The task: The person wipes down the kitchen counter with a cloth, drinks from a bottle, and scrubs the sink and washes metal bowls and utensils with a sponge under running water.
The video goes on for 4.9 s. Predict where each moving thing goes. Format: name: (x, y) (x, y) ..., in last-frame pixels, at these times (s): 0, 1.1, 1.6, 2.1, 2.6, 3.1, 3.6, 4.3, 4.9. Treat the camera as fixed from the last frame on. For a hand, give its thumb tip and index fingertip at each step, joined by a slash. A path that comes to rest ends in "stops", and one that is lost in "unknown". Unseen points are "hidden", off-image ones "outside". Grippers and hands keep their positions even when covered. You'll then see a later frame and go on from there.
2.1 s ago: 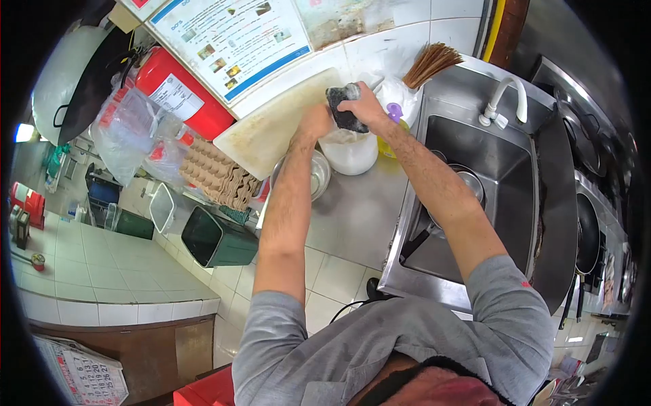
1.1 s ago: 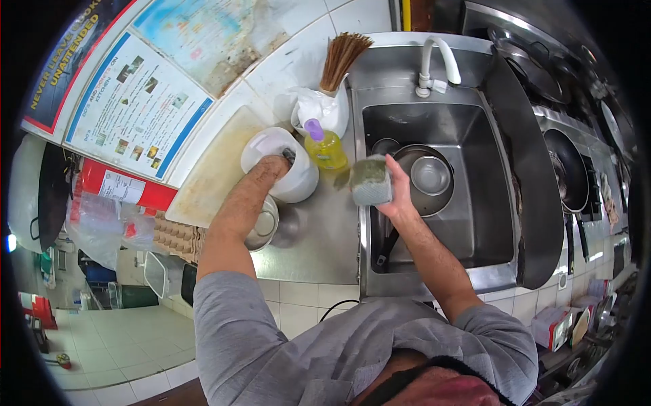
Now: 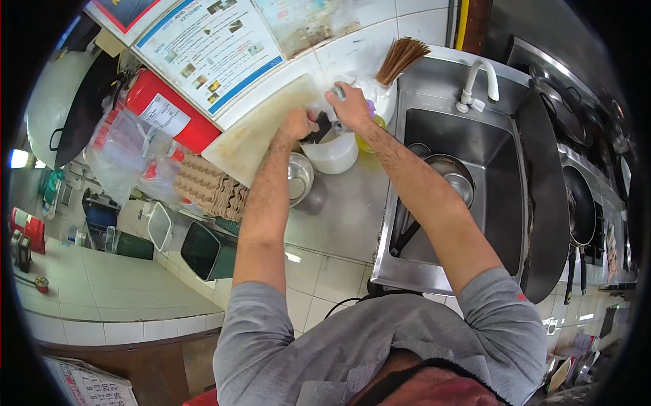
grey sponge with green scouring pad: (336, 96) (335, 109) (335, 105) (397, 134) (448, 180) (436, 179) (444, 195) (425, 214) (396, 219)
left hand: (315, 128)/(309, 124) (307, 117)/(309, 113) (310, 98)/(316, 99) (394, 139)/(391, 132) (443, 172)/(441, 162) (423, 163)/(413, 155) (435, 183)/(436, 174) (412, 210)/(414, 193) (371, 234)/(367, 219)
right hand: (329, 99)/(338, 84) (337, 95)/(330, 86) (339, 96)/(342, 88) (404, 138)/(412, 124) (447, 172)/(456, 158) (455, 173)/(448, 164) (447, 182)/(446, 169) (426, 208)/(429, 194) (394, 217)/(397, 209)

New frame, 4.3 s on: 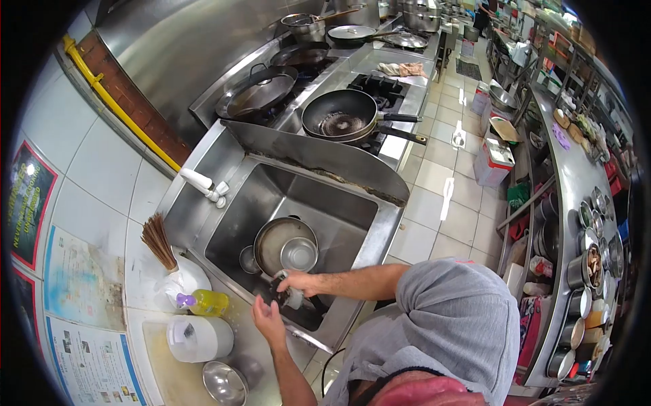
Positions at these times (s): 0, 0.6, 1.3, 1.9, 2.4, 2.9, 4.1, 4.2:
grey sponge with green scouring pad: (285, 291) (293, 307) (307, 305) hidden hidden hidden hidden hidden
left hand: (274, 304)/(260, 297) (288, 342)/(274, 341) (283, 339)/(267, 339) (284, 340)/(267, 341) stops
right hand: (278, 291)/(270, 281) (290, 309)/(285, 303) (298, 307)/(301, 304) (287, 304)/(286, 308) (275, 299)/(277, 307) (283, 302)/(284, 304) (325, 327)/(329, 324) (324, 327)/(327, 324)

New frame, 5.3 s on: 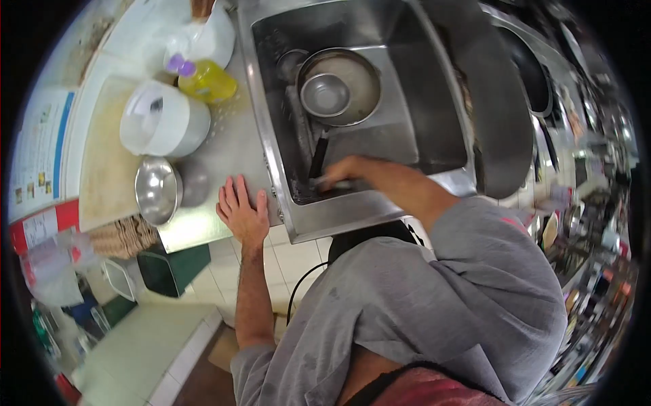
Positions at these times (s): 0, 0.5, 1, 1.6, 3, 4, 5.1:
grey sponge with green scouring pad: (325, 185) (314, 186) (416, 162) hidden (449, 135) (406, 99) (421, 143)
left hand: (261, 193)/(240, 177) (257, 187)/(234, 174) (254, 194)/(230, 181) (254, 209)/(229, 190) (455, 137)/(446, 126) (407, 81)/(401, 84) (421, 131)/(421, 139)
right hand: (338, 188)/(338, 184) (326, 190)/(329, 189) (402, 165)/(405, 160) (153, 133)/(157, 122) (521, 152)/(538, 130) (516, 164)/(527, 151) (517, 158)/(521, 146)

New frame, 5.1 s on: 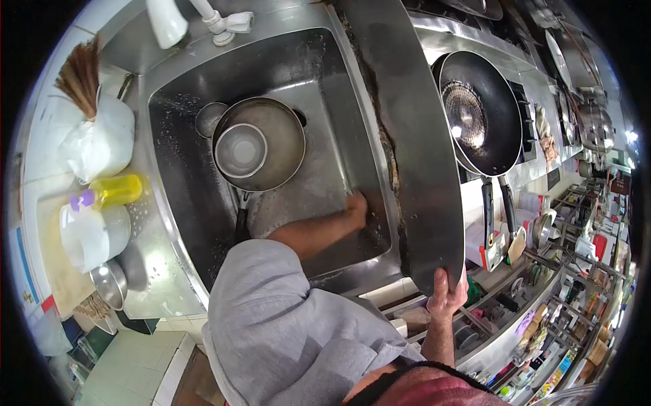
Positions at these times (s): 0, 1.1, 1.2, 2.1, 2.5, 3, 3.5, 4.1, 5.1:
grey sponge with green scouring pad: (354, 197) (344, 145) (342, 139) (154, 98) (319, 57) (188, 96) (178, 92) (315, 70) (195, 84)
left hand: (354, 185)/(356, 191) (334, 186)/(332, 176) (350, 138)/(341, 133) (165, 87)/(160, 97) (314, 55)/(310, 57) (195, 86)/(193, 92) (184, 74)/(177, 89) (298, 62)/(299, 58) (206, 75)/(186, 86)

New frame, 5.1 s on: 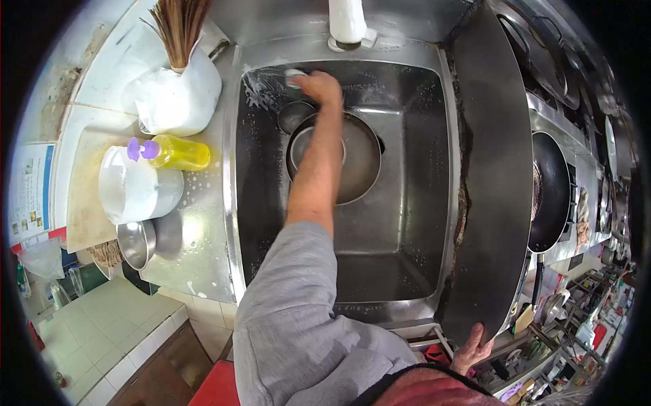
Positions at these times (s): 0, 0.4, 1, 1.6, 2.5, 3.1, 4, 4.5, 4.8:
grey sponge with green scouring pad: (295, 78) (278, 124) (291, 110) (294, 117) (252, 79) (275, 119) (273, 121) (274, 176) (276, 208)
frying pan with black handle: (335, 158) (335, 158) (360, 167) stops
small steel bowl: (317, 154) (317, 154) (378, 175) (353, 183) stops
metal ladle: (295, 117) (295, 117) (332, 117) (326, 122) stops
left hand: (309, 73)/(284, 76) (285, 130)/(278, 124) (294, 119)/(291, 105) (305, 126)/(302, 114) (262, 99)/(259, 94) (287, 126)/(284, 122) (280, 133)/(278, 126) (282, 186)/(280, 177) (276, 176)/(272, 167)

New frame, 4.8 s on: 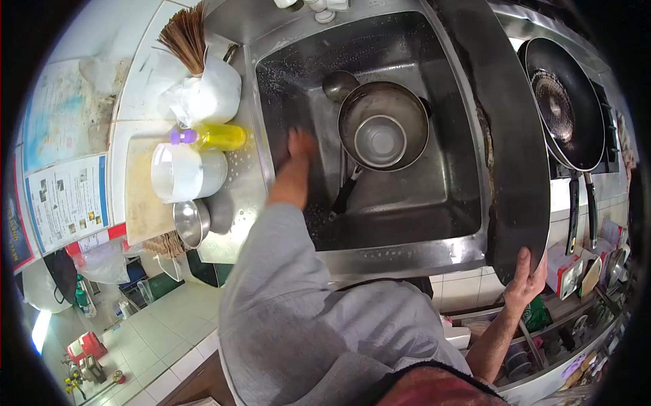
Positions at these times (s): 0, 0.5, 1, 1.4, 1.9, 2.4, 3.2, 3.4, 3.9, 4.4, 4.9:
grey sponge with green scouring pad: (317, 174) (329, 221) (404, 170) (406, 173) (429, 133) (376, 206) (411, 74) (406, 69) (434, 161) (323, 80) (320, 86)
left hand: (311, 144)/(306, 138) (328, 224)/(326, 218) (403, 177)/(404, 173) (401, 184)/(406, 169) (431, 148)/(435, 130) (367, 212)/(383, 208) (421, 86)/(413, 73) (417, 75)/(405, 68) (428, 162)/(431, 154) (325, 84)/(324, 79) (323, 89)/(321, 86)
right hand: (527, 252)/(534, 238) (526, 252)/(537, 234) (523, 252)/(537, 237) (521, 255)/(534, 237) (521, 256)/(534, 240) (521, 253)/(535, 234) (521, 263)/(525, 250) (522, 263)/(525, 254) (524, 253)/(531, 241) (527, 255)/(533, 243) (528, 255)/(534, 246)

